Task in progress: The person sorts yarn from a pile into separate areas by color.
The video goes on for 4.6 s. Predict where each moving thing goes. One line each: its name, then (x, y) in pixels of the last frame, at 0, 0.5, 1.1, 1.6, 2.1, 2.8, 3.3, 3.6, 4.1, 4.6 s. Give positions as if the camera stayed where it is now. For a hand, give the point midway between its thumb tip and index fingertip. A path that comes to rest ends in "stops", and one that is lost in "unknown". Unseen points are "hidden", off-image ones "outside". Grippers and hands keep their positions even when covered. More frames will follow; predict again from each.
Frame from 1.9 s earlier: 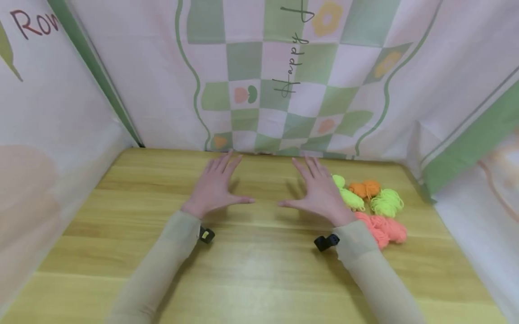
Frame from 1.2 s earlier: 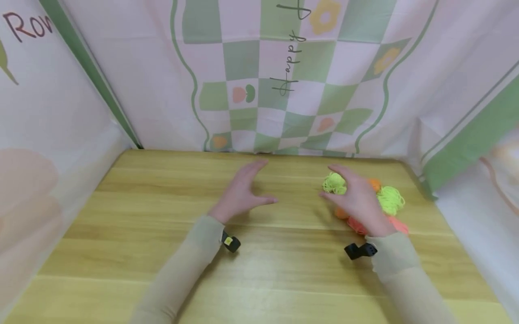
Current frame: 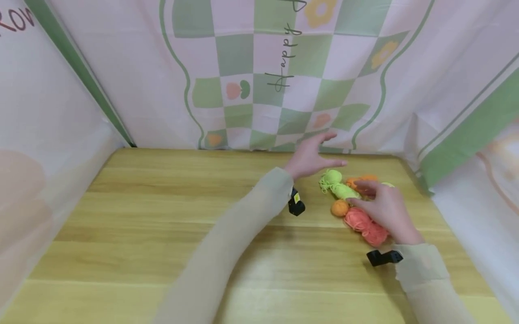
small round neon yellow-green yarn ball: (332, 178) (332, 178) (333, 180) (329, 183) (321, 177) (297, 166) (269, 157) (251, 153) (214, 159) (188, 168)
left hand: (352, 148) (348, 172) (345, 176) (342, 181) (335, 174) (311, 163) (283, 155) (266, 152) (229, 157) (202, 167)

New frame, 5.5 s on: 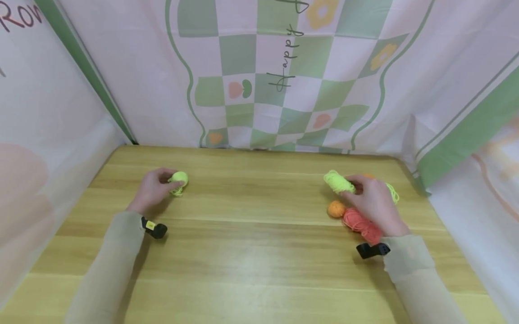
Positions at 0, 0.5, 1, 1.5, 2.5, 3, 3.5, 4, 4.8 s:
oblong neon yellow-green yarn skein: (340, 184) (315, 182) (278, 200) (241, 204) (197, 182) (184, 184) stops
left hand: (192, 178) (191, 178) (191, 179) (191, 179) (191, 179) (181, 172) (185, 160) (208, 161) (248, 176)
right hand: (353, 186) (329, 185) (292, 203) (255, 207) (214, 184) (200, 190) (213, 179) (251, 166) (308, 161)

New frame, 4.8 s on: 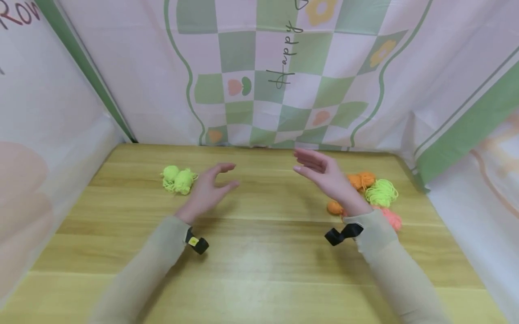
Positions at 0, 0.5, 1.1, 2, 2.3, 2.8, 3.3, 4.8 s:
small round orange yarn ball: (335, 207) (335, 207) (335, 207) (336, 205) (336, 208) (335, 208) (321, 192) (240, 176)
left hand: (248, 173) (286, 184) (331, 199) (355, 204) (353, 208) (350, 210) (337, 194) (254, 177)
right hand: (307, 159) (341, 166) (378, 165) (372, 175) (372, 177) (369, 180) stops

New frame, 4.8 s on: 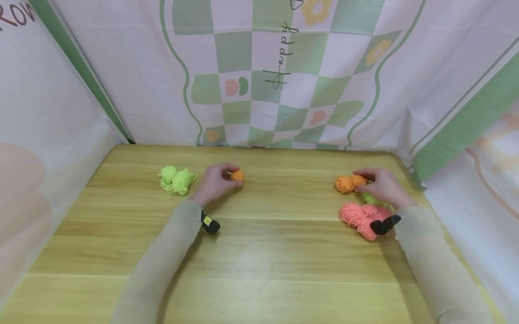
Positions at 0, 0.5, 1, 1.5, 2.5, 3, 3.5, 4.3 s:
oblong orange yarn skein: (350, 184) (350, 184) (353, 178) (354, 166) (314, 168) (297, 179) (280, 186) (258, 167)
right hand: (364, 181) (366, 180) (370, 174) (370, 163) (331, 168) (312, 180) (294, 186) (273, 165)

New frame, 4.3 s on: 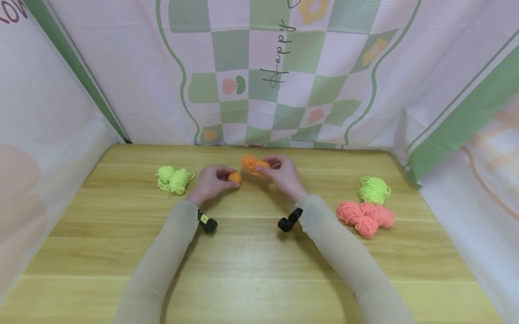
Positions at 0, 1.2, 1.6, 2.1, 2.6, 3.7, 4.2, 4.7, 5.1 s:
oblong orange yarn skein: (255, 166) (243, 170) stops
loose neon yellow-green yarn bundle: (374, 191) (374, 191) (374, 191) (374, 191) (374, 191) (372, 190) (367, 187) (364, 179) (358, 172)
right hand: (271, 164) (267, 157) (281, 144) (307, 139) (340, 142) (392, 183) (383, 190) (382, 179) (376, 173)

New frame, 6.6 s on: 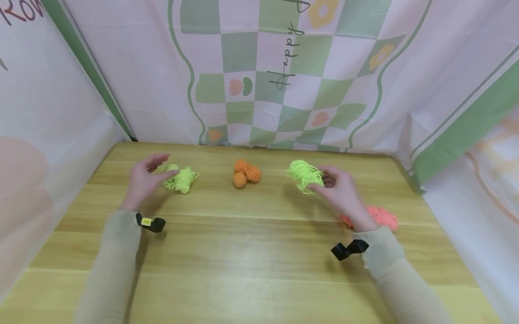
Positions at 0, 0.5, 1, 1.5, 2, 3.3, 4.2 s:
loose neon yellow-green yarn bundle: (306, 176) (281, 179) (257, 184) (232, 170) (210, 163) (196, 169) (196, 169)
left hand: (185, 163) (180, 170) (183, 171) (183, 172) (182, 172) (179, 163) (209, 160)
right hand: (321, 178) (298, 182) (273, 186) (249, 172) (227, 163) (214, 160) (248, 149)

